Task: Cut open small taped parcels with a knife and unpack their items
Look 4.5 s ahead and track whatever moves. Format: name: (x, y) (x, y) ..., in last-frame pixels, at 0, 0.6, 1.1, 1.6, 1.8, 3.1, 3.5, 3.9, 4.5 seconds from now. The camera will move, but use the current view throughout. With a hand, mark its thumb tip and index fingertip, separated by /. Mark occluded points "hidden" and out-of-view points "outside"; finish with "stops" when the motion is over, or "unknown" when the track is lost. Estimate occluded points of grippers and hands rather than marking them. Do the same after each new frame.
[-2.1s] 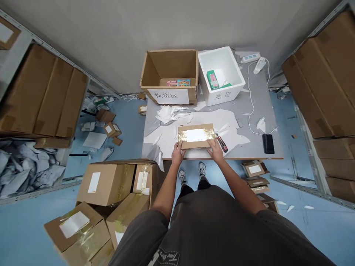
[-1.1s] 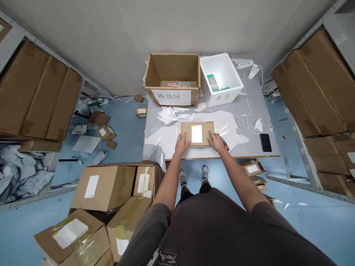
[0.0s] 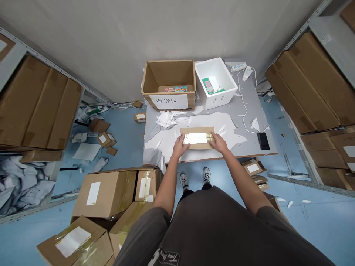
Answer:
small taped cardboard parcel: (197, 138) (199, 135) (199, 137) (200, 138) (199, 141) (197, 134) (195, 134) (194, 132) (191, 141)
left hand: (189, 144)/(184, 134) (189, 143)/(183, 133) (191, 146)/(186, 136) (188, 143)/(185, 136) (187, 137)/(182, 132) (194, 148)/(185, 139) (191, 147)/(186, 135) (190, 145)/(183, 133) (184, 152)/(174, 141)
right hand: (210, 141)/(211, 133) (211, 139)/(213, 131) (210, 140)/(212, 132) (213, 141)/(213, 134) (212, 133)/(213, 128) (197, 152)/(191, 143) (203, 146)/(205, 135) (201, 145)/(203, 136) (200, 154)/(200, 141)

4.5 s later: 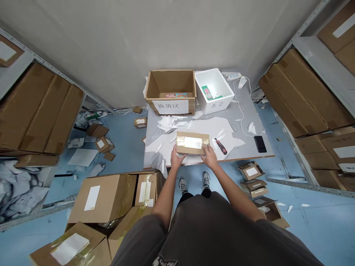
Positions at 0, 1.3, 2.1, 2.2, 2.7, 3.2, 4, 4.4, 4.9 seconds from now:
small taped cardboard parcel: (192, 143) (199, 143) (197, 142) (197, 142) (196, 140) (197, 139) (197, 140) (194, 139) (198, 138)
left hand: (186, 154)/(175, 144) (193, 156)/(190, 142) unknown
right hand: (201, 155)/(201, 143) (206, 156)/(208, 145) (196, 158)/(192, 149) (204, 155)/(204, 145) (208, 152)/(207, 142) (196, 158)/(190, 149) (203, 152)/(205, 142) (202, 152)/(203, 141) (195, 152)/(192, 143)

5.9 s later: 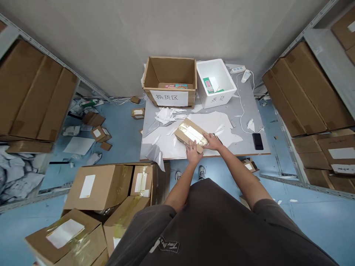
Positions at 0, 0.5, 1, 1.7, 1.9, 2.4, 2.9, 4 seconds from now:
red and black utility knife: (219, 140) (219, 140) (219, 140) (216, 130) (195, 128) (183, 127) (185, 131) (202, 153)
left hand: (202, 153)/(195, 140) (184, 155)/(183, 141) (185, 154)/(182, 140) (186, 148)/(181, 136) (182, 134)/(179, 121) (181, 135)/(175, 124) (182, 137)/(174, 129) (188, 148)/(194, 144)
right hand: (203, 147)/(203, 133) (197, 154)/(197, 142) (223, 143)/(226, 138) (213, 136)/(216, 130) (196, 131)/(196, 124) (185, 130)/(184, 124) (187, 137)/(184, 130) (206, 158)/(202, 151)

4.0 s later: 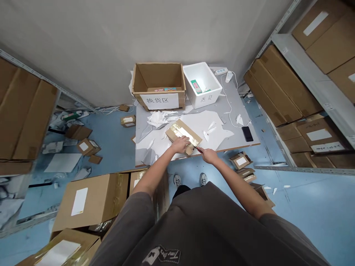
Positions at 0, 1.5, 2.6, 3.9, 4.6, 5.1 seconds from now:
red and black utility knife: (199, 149) (206, 145) (204, 141) (203, 140) (207, 135) (208, 133)
left hand: (184, 147)/(189, 142) (190, 150)/(191, 139) (190, 139)/(192, 133) (190, 138)/(191, 134) (190, 139)/(191, 134) (180, 141)/(179, 130)
right hand: (203, 154)/(198, 148) (206, 145)/(201, 142) (207, 144)/(204, 140) (206, 142)/(202, 139) (210, 138)/(207, 134) (210, 129)/(208, 131)

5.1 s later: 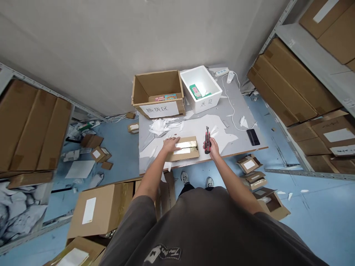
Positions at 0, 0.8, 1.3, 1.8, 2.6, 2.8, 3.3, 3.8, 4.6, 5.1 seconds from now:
small taped cardboard parcel: (182, 149) (176, 143) (177, 143) (180, 146) stops
red and black utility knife: (207, 141) (195, 146) (198, 148) (204, 148) (203, 142) (201, 142) (204, 143) (205, 144) (207, 150) (212, 145)
left hand: (181, 149)/(179, 138) (175, 141)/(165, 137) (179, 157)/(185, 150) (197, 153)/(190, 143) (195, 157)/(191, 143) (194, 158)/(191, 143) (193, 157)/(191, 145) (193, 157)/(192, 145) (193, 158)/(191, 145) (188, 145)/(189, 136)
right hand: (209, 137)/(207, 139) (193, 144)/(195, 144) (196, 146)/(197, 146) (202, 145)/(203, 147) (202, 143)/(205, 146) (203, 143)/(205, 145) (205, 144)/(205, 146) (204, 145)/(207, 147) (204, 150)/(206, 152) (209, 143)/(210, 144)

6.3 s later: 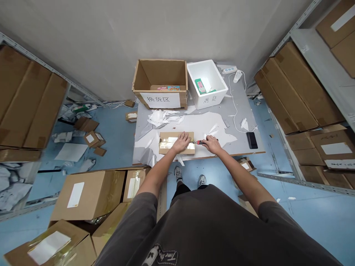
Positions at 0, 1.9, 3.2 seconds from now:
small taped cardboard parcel: (177, 143) (177, 144) (183, 135)
red and black utility knife: (201, 142) hidden (196, 149)
left hand: (188, 143)/(190, 139) (168, 158)/(170, 140) (178, 140)/(171, 134)

